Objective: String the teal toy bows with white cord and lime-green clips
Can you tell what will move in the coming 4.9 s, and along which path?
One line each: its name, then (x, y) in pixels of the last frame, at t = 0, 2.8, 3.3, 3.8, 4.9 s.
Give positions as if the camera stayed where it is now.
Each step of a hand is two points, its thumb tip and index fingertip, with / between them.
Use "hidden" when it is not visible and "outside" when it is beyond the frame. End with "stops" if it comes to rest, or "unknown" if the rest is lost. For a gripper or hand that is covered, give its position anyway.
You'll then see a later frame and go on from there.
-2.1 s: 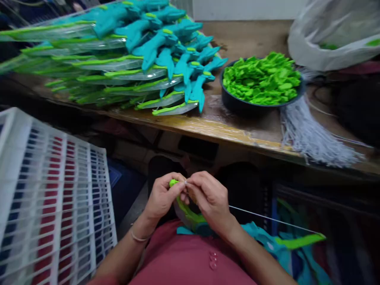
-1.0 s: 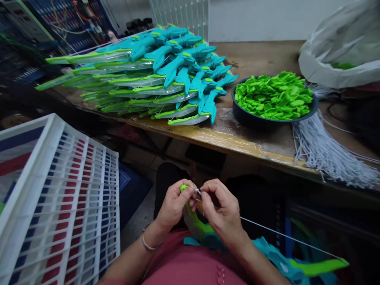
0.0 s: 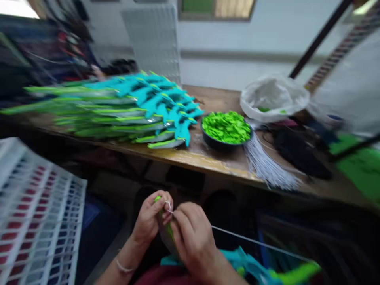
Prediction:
teal and green toy bow: hidden hidden hidden (66, 188) (150, 185)
right hand: (175, 221)/(171, 216) (177, 182)/(182, 183) (200, 128)/(201, 124) (203, 126)/(200, 127) (153, 187)/(152, 194)

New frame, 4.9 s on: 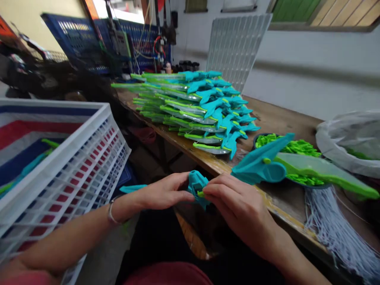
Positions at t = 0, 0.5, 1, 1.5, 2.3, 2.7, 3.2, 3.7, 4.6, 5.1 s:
teal and green toy bow: (197, 186) (196, 206) (188, 222) (189, 226) (181, 258) (183, 251) (180, 233) (159, 196) (187, 185) (194, 185)
lime-green clip: (201, 194) (195, 217) (190, 228) (189, 231) (181, 257) (181, 256) (178, 230) hidden hidden hidden
lime-green clip: hidden hidden hidden hidden hidden hidden hidden hidden (241, 159) (205, 191)
left hand: (200, 199)/(201, 194) (192, 221)/(191, 220) (181, 235)/(183, 230) (183, 232)/(182, 234) (179, 267)/(171, 262) (178, 265)/(173, 261) (180, 228)/(180, 227) (166, 190)/(184, 186) (172, 165)/(208, 181) (181, 177)/(211, 184)
right hand: (208, 193)/(203, 198) (200, 212)/(195, 214) (197, 222)/(192, 225) (195, 227)/(192, 227) (182, 251)/(182, 239) (180, 250)/(183, 241) (267, 151)/(264, 153) (262, 141)/(258, 140) (247, 158)/(249, 161) (216, 205)/(209, 203)

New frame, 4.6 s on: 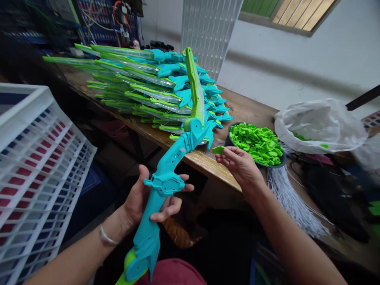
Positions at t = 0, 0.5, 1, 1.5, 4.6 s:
teal and green toy bow: (163, 184) (171, 184) (177, 187) (179, 183) (199, 215)
lime-green clip: (218, 150) (182, 188) (182, 185) (193, 186) (199, 218)
left hand: (143, 164)/(186, 176) (153, 177)/(189, 179) (175, 177)/(189, 196) (177, 186)/(187, 187) (201, 215)/(203, 225)
right hand: (223, 148)/(225, 150) (194, 201)/(188, 201) (191, 200)/(184, 192) (198, 188)/(198, 185) (181, 262)/(181, 265)

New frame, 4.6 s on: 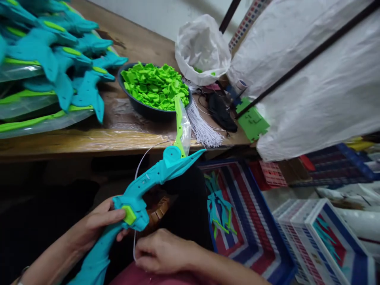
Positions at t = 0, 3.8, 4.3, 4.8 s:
teal and green toy bow: (128, 212) (138, 229) (130, 236) (119, 244)
lime-green clip: (129, 215) (135, 240) hidden hidden
white cord: (137, 174) hidden hidden (66, 219)
right hand: (137, 260)/(138, 261) (205, 136)/(201, 139) unknown

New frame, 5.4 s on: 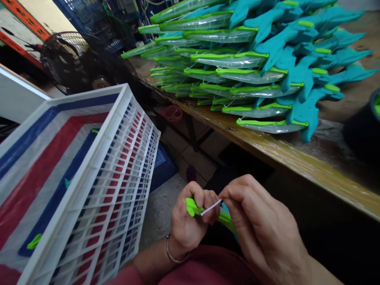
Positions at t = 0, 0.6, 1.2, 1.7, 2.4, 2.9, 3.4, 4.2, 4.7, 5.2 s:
teal and green toy bow: (224, 215) (200, 208) (199, 207) (195, 200) (209, 232) (199, 214) (209, 247) outside outside outside
white cord: (211, 207) (204, 204) (204, 206) (190, 205) (204, 209) (214, 211) (225, 216) (226, 219) (228, 223) (227, 225)
left hand: (185, 196)/(201, 211) (189, 195)/(202, 211) (186, 194)/(201, 211) (181, 192)/(206, 199) (201, 193)/(210, 173) (215, 205)/(213, 200) (215, 206)/(218, 203) (220, 197)/(217, 207) (223, 199)/(220, 205) (222, 200)/(218, 207)
right hand: (231, 199)/(221, 207) (222, 201)/(215, 212) (221, 203)/(212, 213) (209, 206)/(200, 207) (216, 200)/(208, 199) unknown

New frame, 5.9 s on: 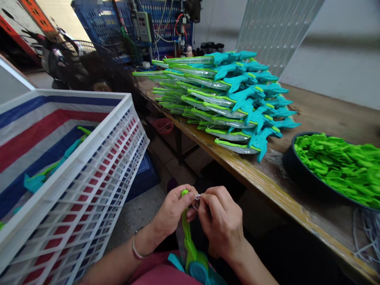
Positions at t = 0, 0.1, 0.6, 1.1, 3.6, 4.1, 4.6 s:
teal and green toy bow: (197, 268) (197, 268) (197, 269) (199, 274) hidden (287, 144) (287, 144)
white cord: (197, 202) (198, 200) (197, 202) (198, 210) hidden (282, 123) (282, 123)
teal and green toy bow: hidden hidden hidden hidden (52, 190) (122, 172) (224, 145)
left hand: (197, 192)/(194, 202) (196, 191)/(194, 202) (195, 191)/(194, 201) (194, 193)/(190, 204) (56, 179)/(56, 181) unknown
right hand: (203, 197)/(200, 204) (205, 197)/(201, 205) (198, 200)/(192, 199) (206, 205)/(206, 216) unknown

